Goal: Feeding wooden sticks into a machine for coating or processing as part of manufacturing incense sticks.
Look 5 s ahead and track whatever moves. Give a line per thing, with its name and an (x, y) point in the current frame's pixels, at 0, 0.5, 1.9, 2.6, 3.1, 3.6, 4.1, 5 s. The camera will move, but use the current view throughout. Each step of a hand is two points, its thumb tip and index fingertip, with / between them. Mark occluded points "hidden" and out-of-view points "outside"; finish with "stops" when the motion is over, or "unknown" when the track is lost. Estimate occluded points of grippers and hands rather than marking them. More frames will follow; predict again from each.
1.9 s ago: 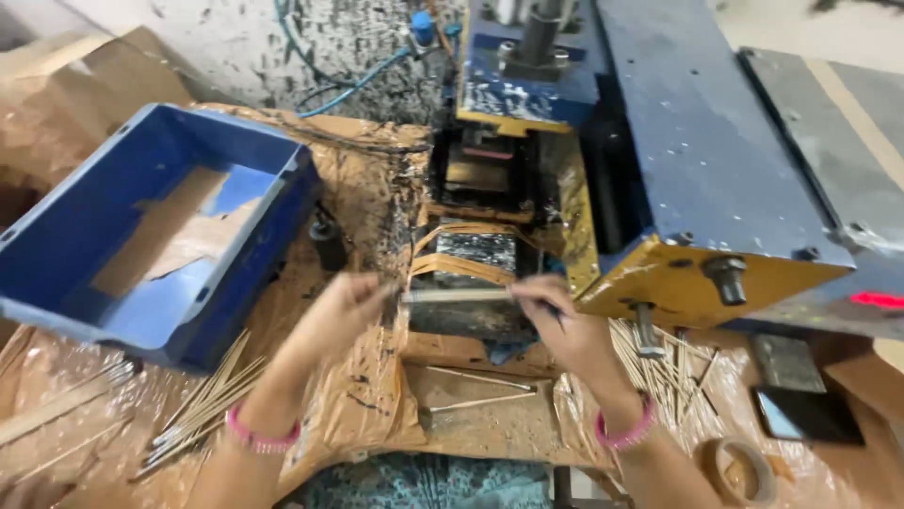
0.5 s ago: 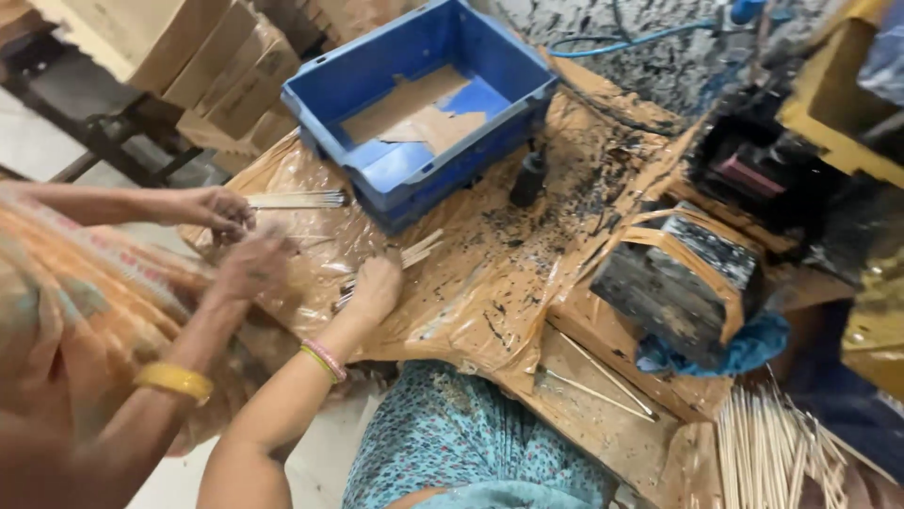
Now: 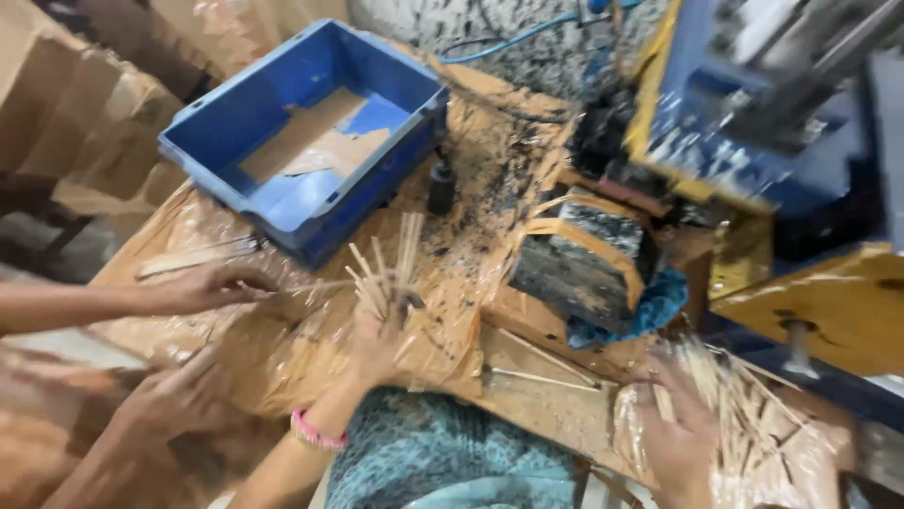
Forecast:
bunch of wooden sticks: (388, 276) (506, 310) (512, 194) (437, 305) (398, 332) (497, 206) (526, 153) (506, 164)
thin wooden stick: hidden (589, 332) (608, 228) (605, 217) hidden hidden hidden hidden
thin wooden stick: hidden hidden hidden hidden hidden (555, 270) (590, 224) (592, 238)
left hand: (397, 306)/(404, 292) (508, 339)/(514, 338) (512, 237)/(516, 239) (435, 326)/(448, 309) (431, 406)/(435, 400) (486, 256)/(496, 259) (533, 200)/(533, 208) (498, 213)/(508, 214)
right hand: (646, 388)/(655, 357) (643, 332)/(637, 319) (705, 292)/(679, 258) (646, 265)/(641, 241) (708, 413)/(726, 396) (622, 303)/(614, 282) (656, 274)/(647, 236) (676, 294)/(660, 259)

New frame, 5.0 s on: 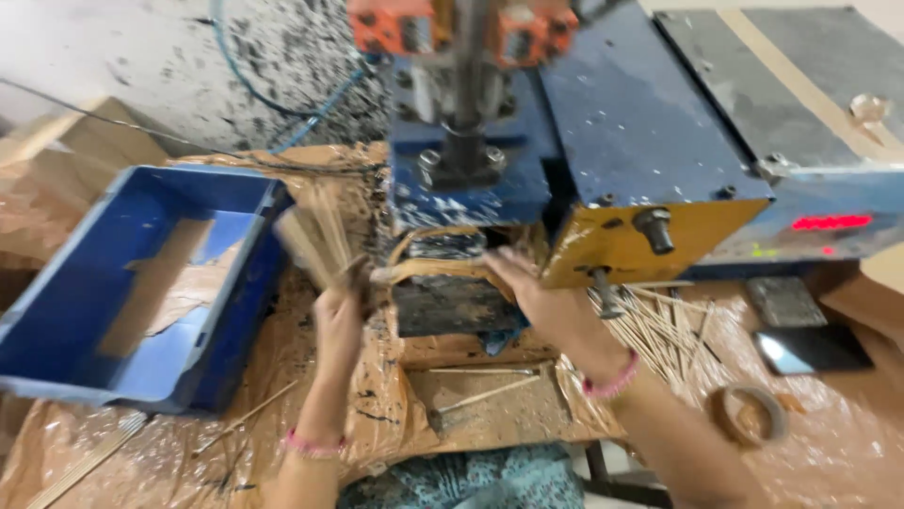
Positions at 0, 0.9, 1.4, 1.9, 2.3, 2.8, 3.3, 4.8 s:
bunch of wooden sticks: (322, 243) (320, 215) (348, 229) (391, 371) (360, 252) (359, 203) (285, 342) (321, 376)
thin wooden stick: hidden (414, 248) (440, 255) hidden hidden hidden hidden hidden
thin wooden stick: hidden hidden hidden hidden (431, 290) (407, 253) hidden hidden
left hand: (350, 280)/(362, 276) (351, 251)/(357, 261) (382, 262)/(385, 271) (375, 407)/(380, 406) (370, 286)/(373, 297) (375, 236)/(374, 234) (321, 366)/(323, 361) (345, 398)/(345, 376)
right hand: (525, 279)/(497, 257) (480, 255)/(458, 242) (508, 276)/(496, 261) (558, 364)/(558, 354) (495, 290)/(484, 281) (504, 270)/(492, 256) (612, 337)/(610, 319) (635, 345)/(631, 326)

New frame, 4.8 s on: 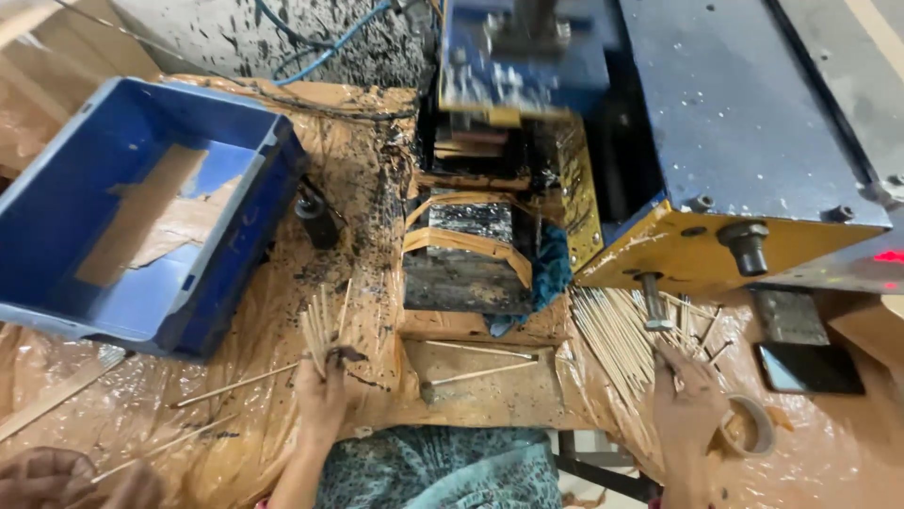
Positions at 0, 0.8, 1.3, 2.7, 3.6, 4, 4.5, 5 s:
bunch of wooden sticks: (322, 334) (373, 153) (359, 200) (372, 170) (371, 182) (374, 166) (312, 326) (400, 235)
thin wooden stick: hidden (460, 215) (494, 248) hidden hidden hidden hidden hidden
left hand: (343, 359)/(347, 338) (395, 201)/(396, 216) (370, 252)/(381, 240) (392, 213)/(399, 222) (390, 228)/(396, 246) (400, 200)/(405, 219) (327, 353)/(331, 333) (401, 273)/(403, 284)
right hand: (657, 362)/(659, 342) (528, 236)/(509, 213) (579, 285)/(567, 262) (554, 261)/(544, 247) (521, 251)/(502, 239) (539, 248)/(535, 241) (638, 345)/(638, 334) (550, 289)/(540, 275)

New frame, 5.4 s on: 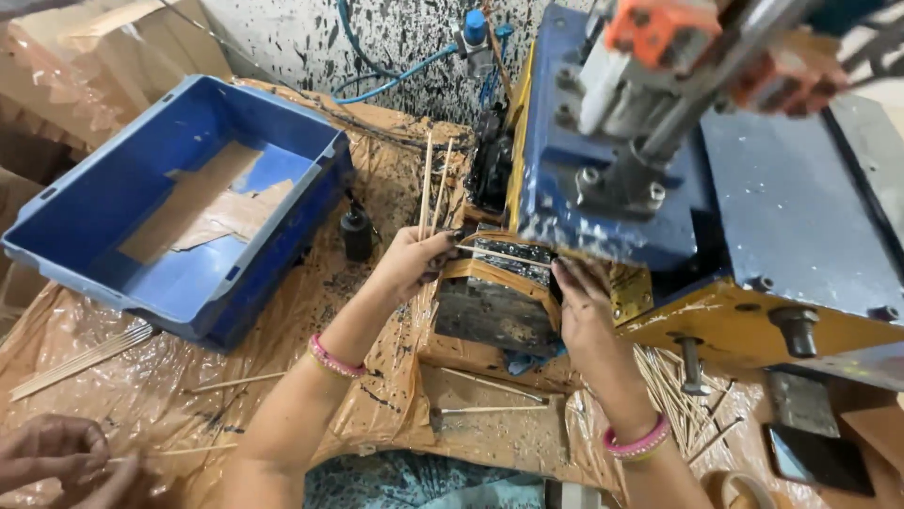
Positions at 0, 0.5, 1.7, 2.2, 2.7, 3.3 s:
bunch of wooden sticks: (432, 195) (388, 239) (425, 200) (354, 339) (436, 240) (441, 210)
thin wooden stick: (504, 256) (554, 307) hidden hidden hidden hidden
thin wooden stick: hidden hidden hidden hidden (490, 286) (500, 262)
left hand: (450, 236)/(449, 249) (394, 279)/(406, 268) (445, 231)/(442, 246) (364, 369)/(370, 359) (423, 274)/(418, 294) (452, 241)/(450, 254)
right hand: (565, 294)/(552, 267) (616, 354)/(608, 333) (561, 295)/(558, 281) (674, 446)/(683, 424) (553, 305)/(540, 289) (565, 289)/(564, 291)

